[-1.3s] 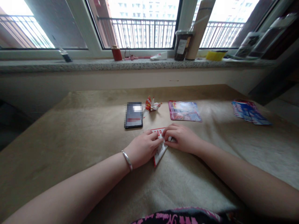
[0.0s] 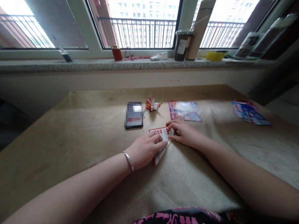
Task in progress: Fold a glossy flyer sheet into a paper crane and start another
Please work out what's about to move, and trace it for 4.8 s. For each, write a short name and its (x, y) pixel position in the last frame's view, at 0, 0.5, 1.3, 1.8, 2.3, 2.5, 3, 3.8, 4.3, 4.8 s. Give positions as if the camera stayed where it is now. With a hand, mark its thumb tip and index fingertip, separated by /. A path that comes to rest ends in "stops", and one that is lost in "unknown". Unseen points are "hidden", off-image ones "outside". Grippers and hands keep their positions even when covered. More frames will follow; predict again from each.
glossy flyer sheet with red-bordered white back: (161, 141) (161, 141) (161, 141) (161, 141) (162, 140) (162, 139) (162, 137) (161, 132) stops
left hand: (160, 148)/(167, 145) (160, 148)/(168, 145) (161, 147)/(168, 145) (161, 147)/(167, 146) (166, 158)/(168, 148) (164, 165)/(170, 149) (159, 161)/(169, 149) (157, 147)/(166, 142) (157, 147)/(164, 142) (153, 144)/(159, 142)
right hand: (169, 137)/(169, 133) (172, 133)/(171, 130) (175, 128)/(174, 129) (170, 139)/(168, 140) (171, 144)/(170, 143) (171, 143)/(170, 142) (173, 142)/(170, 142) (172, 140)/(169, 143) stops

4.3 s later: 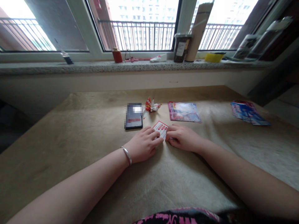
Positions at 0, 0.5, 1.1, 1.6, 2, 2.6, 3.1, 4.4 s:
left hand: (156, 147)/(163, 142) (152, 144)/(158, 142) (151, 141)/(155, 143) (150, 141)/(153, 143) (145, 142)/(150, 145) (142, 142)/(144, 146) (140, 142)/(142, 146) (144, 142)/(146, 145)

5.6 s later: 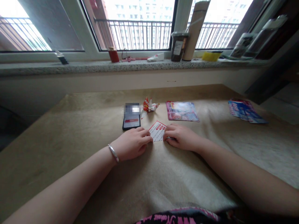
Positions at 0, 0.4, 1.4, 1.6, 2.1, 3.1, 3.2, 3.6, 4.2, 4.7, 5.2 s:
glossy flyer sheet with red-bordered white back: (157, 133) (157, 132) (159, 132) (159, 132) (159, 132) (155, 131) (154, 131) (154, 131) (155, 131) (155, 130) (153, 137)
left hand: (146, 145)/(152, 143) (141, 143)/(146, 145) (146, 141)/(154, 140) (146, 141)/(154, 141) (145, 142)/(153, 141) (145, 140)/(151, 139) (145, 140)/(150, 140) (144, 140)/(150, 140) (145, 140)/(150, 140) (145, 140)/(153, 139) (151, 148)/(158, 146)
right hand: (169, 140)/(165, 141) (169, 139)/(165, 141) (170, 139)/(166, 141) (173, 138)/(169, 142) (178, 137)/(175, 142) (175, 137)/(171, 140) (175, 137)/(171, 140) (177, 137)/(175, 139) (182, 137)/(181, 140) (179, 136)/(179, 138) (172, 129)/(169, 130)

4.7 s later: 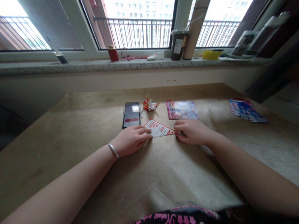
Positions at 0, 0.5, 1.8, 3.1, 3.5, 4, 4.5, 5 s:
glossy flyer sheet with red-bordered white back: (155, 129) (153, 136) (161, 150) (160, 147) (156, 141) (156, 141) (157, 137) (160, 136)
left hand: (145, 139)/(153, 138) (150, 147)/(158, 145) (154, 154)/(160, 139) (155, 157)/(157, 135) (154, 146)/(153, 135) (152, 145)/(153, 126) (151, 145)/(153, 123) (152, 145)/(158, 136)
right hand: (180, 135)/(179, 137) (172, 128)/(169, 129) (163, 146)/(155, 135) (162, 143)/(158, 135) (164, 152)/(160, 142) (164, 147)/(155, 139) (167, 135)/(162, 124) (170, 131)/(167, 117)

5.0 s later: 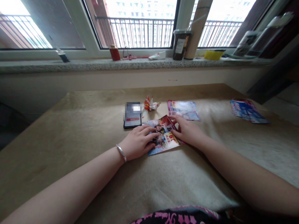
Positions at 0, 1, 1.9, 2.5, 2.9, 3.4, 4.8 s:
glossy flyer sheet with red-bordered white back: (163, 135) (164, 136) (160, 130) (159, 128) (161, 128) (162, 129) (162, 130)
left hand: (155, 145)/(161, 136) (153, 142)/(156, 141) (147, 137)/(148, 138) (146, 133)/(147, 134) (150, 138)/(152, 137) (151, 139)/(154, 138) (152, 142)/(159, 137)
right hand: (173, 130)/(169, 117) (171, 133)/(164, 129) (171, 139)/(168, 136) (171, 138)/(169, 138) (171, 132)/(175, 137) (171, 131)/(173, 135) (170, 129)/(170, 128)

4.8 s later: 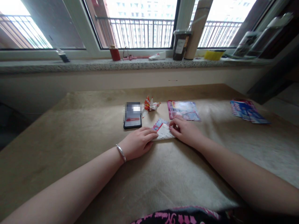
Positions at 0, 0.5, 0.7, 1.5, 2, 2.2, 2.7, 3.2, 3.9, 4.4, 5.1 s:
glossy flyer sheet with red-bordered white back: (162, 131) (160, 131) (160, 134) (160, 141) (159, 141) (160, 141) (158, 140) (158, 139) stops
right hand: (170, 130)/(170, 128) (168, 136)/(165, 133) (168, 136)/(165, 133) (167, 137)/(161, 132) (166, 136)/(160, 131) (165, 135)/(159, 130) (165, 137)/(159, 133) (163, 139)/(157, 130) (162, 139)/(156, 129) (162, 140)/(156, 129) (164, 138)/(163, 137)

